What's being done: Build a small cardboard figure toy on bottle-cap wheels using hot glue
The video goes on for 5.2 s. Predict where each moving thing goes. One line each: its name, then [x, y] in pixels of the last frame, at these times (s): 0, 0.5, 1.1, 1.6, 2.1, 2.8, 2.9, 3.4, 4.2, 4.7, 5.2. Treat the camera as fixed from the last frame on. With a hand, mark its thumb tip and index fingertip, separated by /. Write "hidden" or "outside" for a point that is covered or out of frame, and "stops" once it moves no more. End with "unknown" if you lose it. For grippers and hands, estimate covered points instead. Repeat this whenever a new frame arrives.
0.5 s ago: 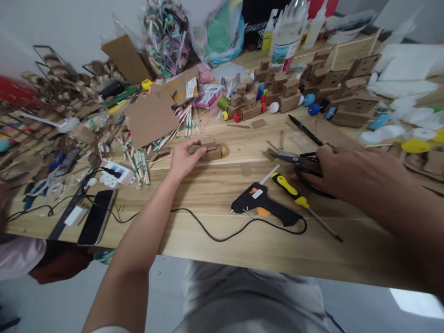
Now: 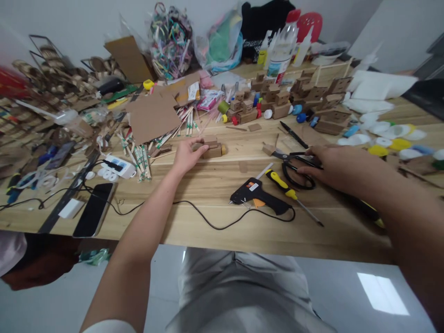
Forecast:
small cardboard box head: [210, 143] [202, 138] [196, 148] [210, 143] [237, 136] [241, 150] [242, 150] [245, 152] stops
black pen: [294, 135] [294, 135] [294, 135] [294, 135] [307, 126] [286, 163] [294, 170] [287, 175] stops
left hand: [208, 147]/[205, 144] [202, 144]/[199, 139] [194, 145]/[186, 146] [214, 142]/[202, 145] [243, 135]/[227, 140] [241, 148]/[233, 150] [243, 149]/[234, 151] [243, 153]/[240, 152] stops
right hand: [300, 162]/[305, 165] [333, 167]/[315, 171] [374, 146]/[354, 146] [297, 132]/[285, 129] [295, 125]/[286, 119] [253, 153]/[244, 151] [251, 155]/[247, 154] [246, 155]/[254, 158] stops

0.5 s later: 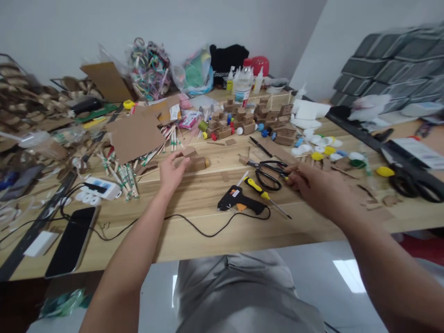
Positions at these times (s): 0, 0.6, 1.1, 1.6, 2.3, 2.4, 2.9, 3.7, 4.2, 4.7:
small cardboard box head: [187, 154] [183, 163] [196, 158] [218, 152] [223, 163] [224, 163] stops
black pen: [261, 147] [261, 147] [261, 147] [270, 141] [257, 172] [263, 177] [259, 181] stops
left hand: [187, 159]/[185, 155] [182, 161]/[173, 162] [199, 158]/[188, 160] [223, 151]/[210, 155] [223, 162]/[216, 163] [224, 163]/[217, 164] [225, 166]/[222, 164] stops
right hand: [291, 172]/[280, 176] [314, 155]/[302, 155] [264, 145]/[255, 143] [261, 140]/[255, 135] [232, 166]/[226, 165] [231, 167]/[228, 167] [227, 168]/[234, 169] stops

